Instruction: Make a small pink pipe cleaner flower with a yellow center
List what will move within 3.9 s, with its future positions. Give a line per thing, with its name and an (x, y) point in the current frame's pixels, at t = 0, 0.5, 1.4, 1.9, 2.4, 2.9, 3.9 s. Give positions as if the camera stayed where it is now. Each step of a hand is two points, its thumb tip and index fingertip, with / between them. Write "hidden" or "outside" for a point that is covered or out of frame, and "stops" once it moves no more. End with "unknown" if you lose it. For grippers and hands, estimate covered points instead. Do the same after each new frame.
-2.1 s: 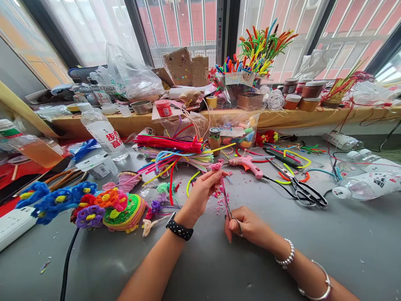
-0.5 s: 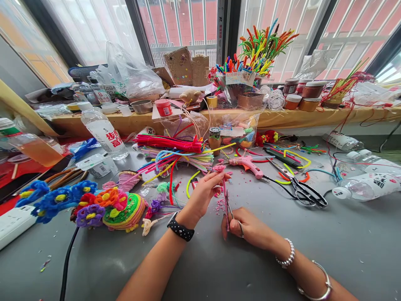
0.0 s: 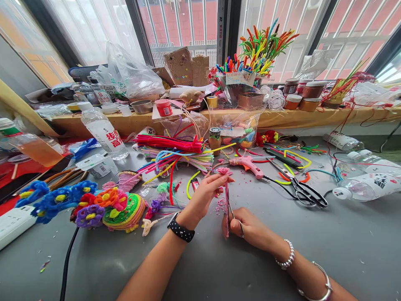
pink pipe cleaner flower: (223, 171) (221, 170) (214, 167) (220, 169) (216, 167) (201, 161) (202, 160)
small silver scissors: (230, 211) (230, 210) (231, 208) (230, 210) (230, 210) (238, 201) (247, 195)
left hand: (228, 177)/(233, 180) (226, 175)/(231, 179) (220, 171)/(225, 173) (224, 174)/(229, 178) (220, 172)/(226, 175) (206, 165)/(211, 167) (208, 166)/(211, 164)
right hand: (230, 220)/(227, 241) (230, 219)/(229, 241) (228, 214)/(234, 241) (233, 222)/(226, 238) (231, 218)/(226, 236) (228, 215)/(237, 214) (246, 202)/(248, 197)

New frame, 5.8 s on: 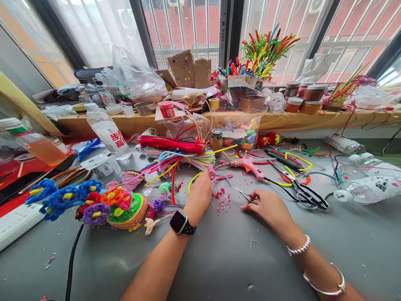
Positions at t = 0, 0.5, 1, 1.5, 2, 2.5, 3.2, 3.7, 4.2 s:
pink pipe cleaner flower: (211, 171) (206, 168) (193, 160) (181, 158) (176, 157) (177, 158) (180, 157) stops
small silver scissors: (246, 196) (245, 197) (242, 195) (241, 186) (239, 189) (234, 199) (246, 193) (239, 192) (226, 195)
short yellow pipe cleaner: hidden (206, 176) (207, 170) (209, 166) (212, 166) stops
left hand: (205, 183)/(210, 181) (201, 181)/(203, 177) (200, 169)/(199, 170) (199, 165)/(195, 168) (199, 163)/(188, 168) (201, 163)/(189, 168) (202, 164)/(191, 169) stops
right hand: (243, 205)/(251, 202) (248, 202)/(249, 211) (245, 198)/(243, 197) (247, 189)/(245, 188) (246, 192)/(242, 192) (242, 196)/(239, 199) (255, 191)/(251, 194) (249, 194)/(244, 196) (233, 192)/(231, 196)

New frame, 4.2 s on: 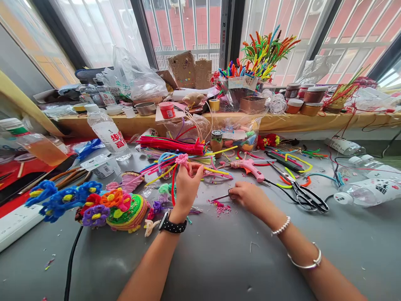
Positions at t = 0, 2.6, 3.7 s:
small silver scissors: (226, 196) (235, 200) (235, 201)
right hand: (233, 194)/(231, 198) (241, 206)/(251, 213) (243, 205)/(246, 210)

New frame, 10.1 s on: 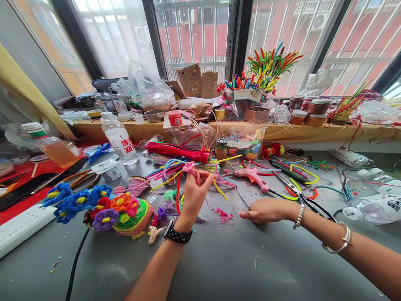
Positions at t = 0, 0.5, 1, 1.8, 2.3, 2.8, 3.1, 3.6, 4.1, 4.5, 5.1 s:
pink pipe cleaner flower: (189, 168) (207, 173) (212, 175) (217, 181) (204, 173) (200, 171) stops
small silver scissors: (247, 207) (241, 210) (240, 210) (247, 208) (253, 206) (256, 215) stops
short yellow pipe cleaner: (219, 189) (217, 191) hidden hidden (213, 203) (217, 200) (217, 200) (217, 199) (220, 197) (220, 197) (221, 191)
left hand: (212, 176)/(199, 179) (225, 187)/(217, 185) (228, 191)/(221, 188) (226, 200)/(216, 195) (223, 185)/(206, 187) (219, 181)/(203, 185) stops
right hand: (238, 215)/(262, 224) (236, 220)/(255, 227) (235, 220)/(257, 230) (248, 222)/(260, 224) (261, 213)/(267, 217) (233, 203)/(229, 200) (223, 207)/(222, 205) (242, 215)/(246, 218) (233, 189)/(236, 191) (225, 193)/(222, 195) (223, 198)/(225, 204)

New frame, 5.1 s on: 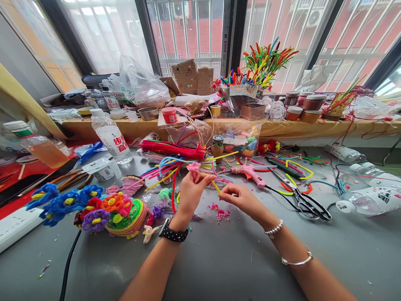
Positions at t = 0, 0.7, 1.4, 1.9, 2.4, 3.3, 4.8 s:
pink pipe cleaner flower: (194, 167) (204, 171) (180, 165) (188, 168) (180, 166) (211, 175) (213, 176)
short yellow pipe cleaner: (217, 188) (225, 207) (211, 187) (218, 187) (220, 184) (232, 185) (226, 195)
left hand: (214, 176)/(198, 182) (223, 185)/(207, 186) (204, 170)/(190, 177) (212, 173)/(198, 178) (206, 171)/(193, 178) (230, 188)/(219, 189) (230, 195)/(223, 194)
right hand: (219, 196)/(221, 201) (219, 190)/(217, 195) (219, 199)/(225, 208) (219, 199)/(219, 193) (231, 186)/(230, 188) (234, 182)/(233, 185) (229, 191)/(226, 192)

